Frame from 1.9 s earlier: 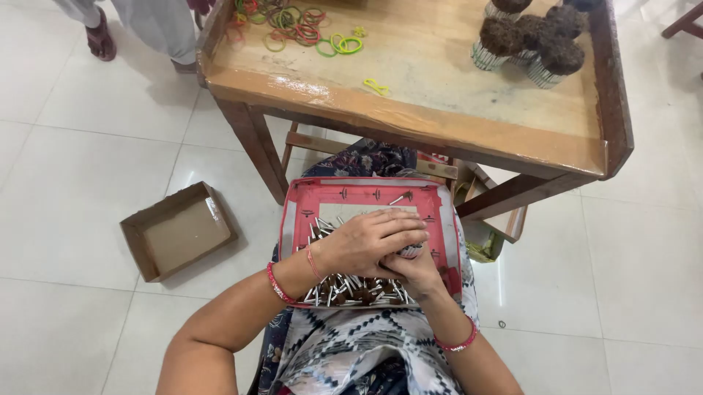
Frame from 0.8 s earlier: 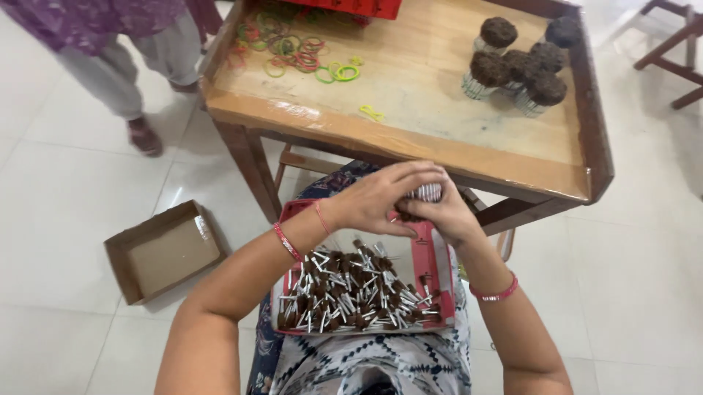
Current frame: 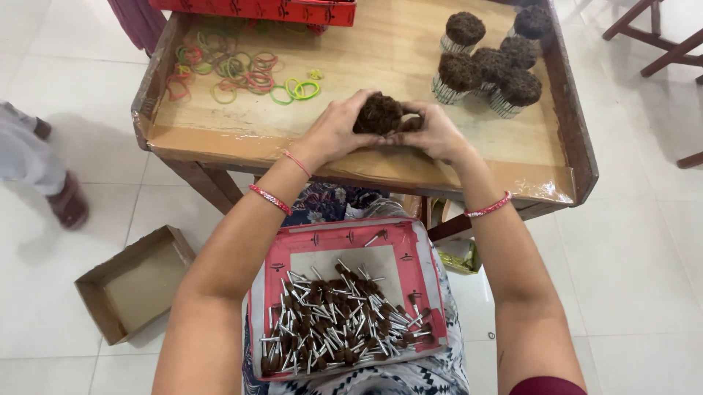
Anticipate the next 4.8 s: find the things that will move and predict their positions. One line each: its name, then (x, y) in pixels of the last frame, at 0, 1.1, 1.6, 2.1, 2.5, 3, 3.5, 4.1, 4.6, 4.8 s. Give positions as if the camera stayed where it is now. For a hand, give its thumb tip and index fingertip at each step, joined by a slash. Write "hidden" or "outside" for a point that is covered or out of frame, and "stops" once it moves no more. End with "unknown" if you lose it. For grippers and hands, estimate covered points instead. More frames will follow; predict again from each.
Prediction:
thick bundle of brown brush heads: (378, 115) (406, 85) (405, 104) (408, 94) (411, 85) (409, 116) (408, 115) (410, 130) (407, 107) (415, 70)
left hand: (384, 143)/(380, 88) (415, 105)/(415, 62) (401, 128)/(405, 90) (422, 120)/(412, 116) (419, 105)/(416, 61) (415, 140)/(419, 105) (407, 138)/(410, 103) (414, 116)/(405, 115) (405, 125)/(405, 93) (415, 91)/(417, 53)
right hand: (393, 141)/(390, 113) (447, 124)/(444, 120) (448, 124)/(446, 120) (448, 123)/(446, 119) (448, 124)/(446, 120) (446, 123)/(444, 120) (446, 124)/(445, 119) (416, 135)/(411, 118) (445, 131)/(443, 118) (448, 132)/(448, 119)

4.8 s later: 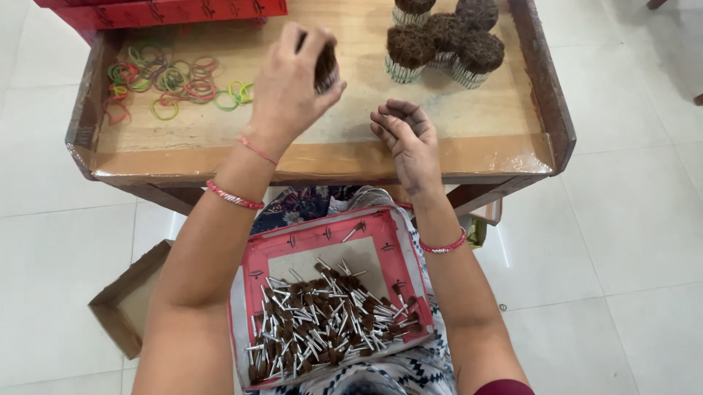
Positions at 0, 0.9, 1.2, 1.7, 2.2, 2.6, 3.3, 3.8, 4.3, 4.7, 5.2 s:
thick bundle of brown brush heads: (323, 66) (386, 32) (386, 32) hidden hidden hidden hidden hidden hidden hidden hidden
bunch of brush heads with silver ferrules: hidden hidden hidden hidden hidden hidden (379, 315) (343, 309) (342, 312) (356, 324) (388, 310)
left hand: (341, 85)/(329, 43) (312, 120)/(306, 109) (225, 119)/(220, 103) (261, 299)/(262, 291) (294, 306)/(299, 293) (301, 301)/(300, 298) (305, 327)/(307, 318) (327, 334)/(324, 325) (312, 329)/(313, 319) (318, 310)/(321, 287) (302, 279)/(298, 271)
right hand: (394, 119)/(392, 105) (398, 116)/(397, 105) (391, 224)/(389, 207) unknown

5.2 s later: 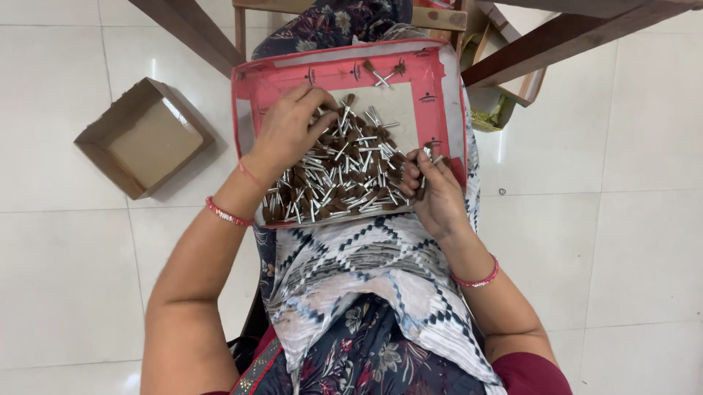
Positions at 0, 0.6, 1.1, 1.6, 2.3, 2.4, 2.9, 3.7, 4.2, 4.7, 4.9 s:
bunch of brush heads with silver ferrules: (425, 168) (405, 154) (377, 172) (375, 164) (365, 169) (372, 163) (373, 177) (386, 170) (364, 162) (373, 159) (380, 149)
left hand: (333, 118)/(328, 108) (334, 164)/(342, 139) (353, 191)/(369, 173) (351, 161)/(350, 149) (354, 151)/(361, 135) (344, 139)/(347, 124) (361, 201)/(388, 154) (309, 135)/(312, 112) (343, 190)/(354, 179) (351, 183)/(362, 173) (362, 191)/(344, 160)
right hand: (423, 154)/(411, 158) (406, 137)/(394, 144) (381, 163)/(364, 165) (370, 165)/(361, 151) (359, 174)/(351, 166) (371, 162)/(358, 157) (369, 173)/(359, 168) (374, 168)/(363, 166) (367, 159)/(354, 164) (374, 152)/(360, 154) (376, 146)/(361, 144)

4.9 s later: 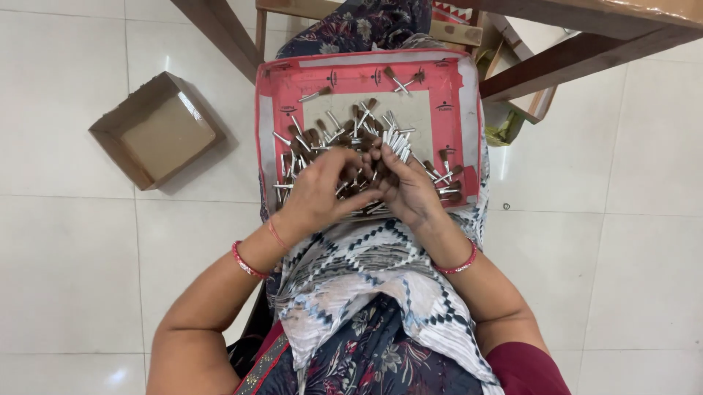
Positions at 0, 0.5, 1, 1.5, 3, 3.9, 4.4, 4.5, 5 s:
bunch of brush heads with silver ferrules: (393, 151) (388, 169) (426, 177) (424, 159) (413, 176) (499, 168) (428, 162) (431, 160) (428, 170)
left hand: (374, 193)/(359, 161) (377, 203)/(374, 165) (361, 154)/(366, 132) (375, 149)/(369, 141) (397, 204)/(408, 192) (399, 178)/(403, 166) (411, 170)/(411, 155) (396, 165)/(397, 154) (397, 150)/(404, 136)
right hand: (389, 149)/(374, 146) (385, 170)/(371, 169) (418, 165)/(414, 180) (422, 149)/(411, 152) (406, 169)/(390, 168) (496, 149)/(482, 157) (423, 153)/(413, 147) (427, 150)/(416, 148) (422, 163)/(410, 162)

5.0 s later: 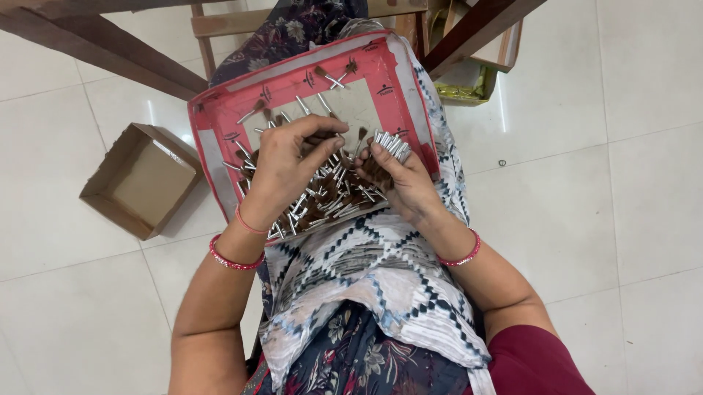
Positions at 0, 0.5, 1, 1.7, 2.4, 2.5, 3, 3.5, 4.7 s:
bunch of brush heads with silver ferrules: (387, 154) (372, 175) (393, 158) (387, 143) (390, 140) (386, 142) (375, 136) (381, 147) (385, 161)
left hand: (339, 142)/(342, 127) (371, 207)/(388, 142) (326, 94)/(329, 73) (372, 131)/(385, 111) (325, 135)/(327, 116) (320, 142)/(322, 127) (334, 159)/(331, 138) (351, 173)/(345, 146) (369, 218)/(367, 152)
right hand: (378, 148)/(368, 150) (360, 168)/(351, 157) (383, 146)/(378, 155) (393, 127)/(380, 129) (376, 133)/(371, 126) (375, 136)/(371, 128) (367, 129)/(361, 124) (376, 143)/(369, 136) (389, 141)/(377, 138)

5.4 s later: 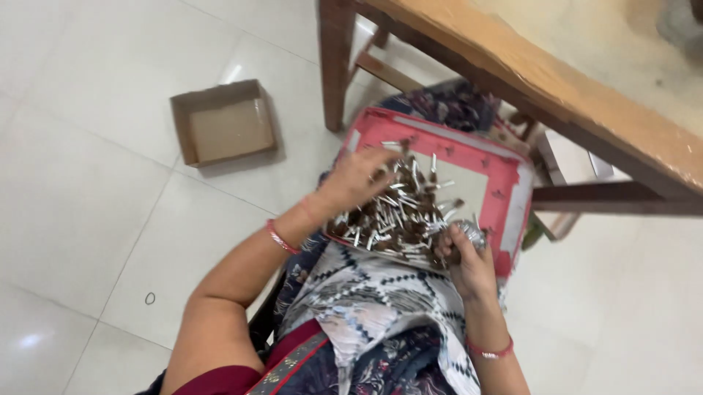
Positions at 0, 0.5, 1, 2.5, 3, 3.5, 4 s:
bunch of brush heads with silver ferrules: (464, 238) (466, 235) (446, 221) (443, 243) (466, 232) (456, 230) (441, 209)
left hand: (396, 177)/(399, 158) (396, 139)/(404, 130) (424, 153)/(416, 145) (429, 261)/(463, 229) (363, 156)/(367, 143) (383, 186)/(387, 176) (413, 207)/(417, 195)
right hand: (454, 229)/(451, 237) (459, 225)/(454, 228) (437, 211)/(434, 210) (437, 230)/(432, 221) (457, 223)/(452, 221) (451, 221)/(443, 219) (436, 197)/(428, 193)

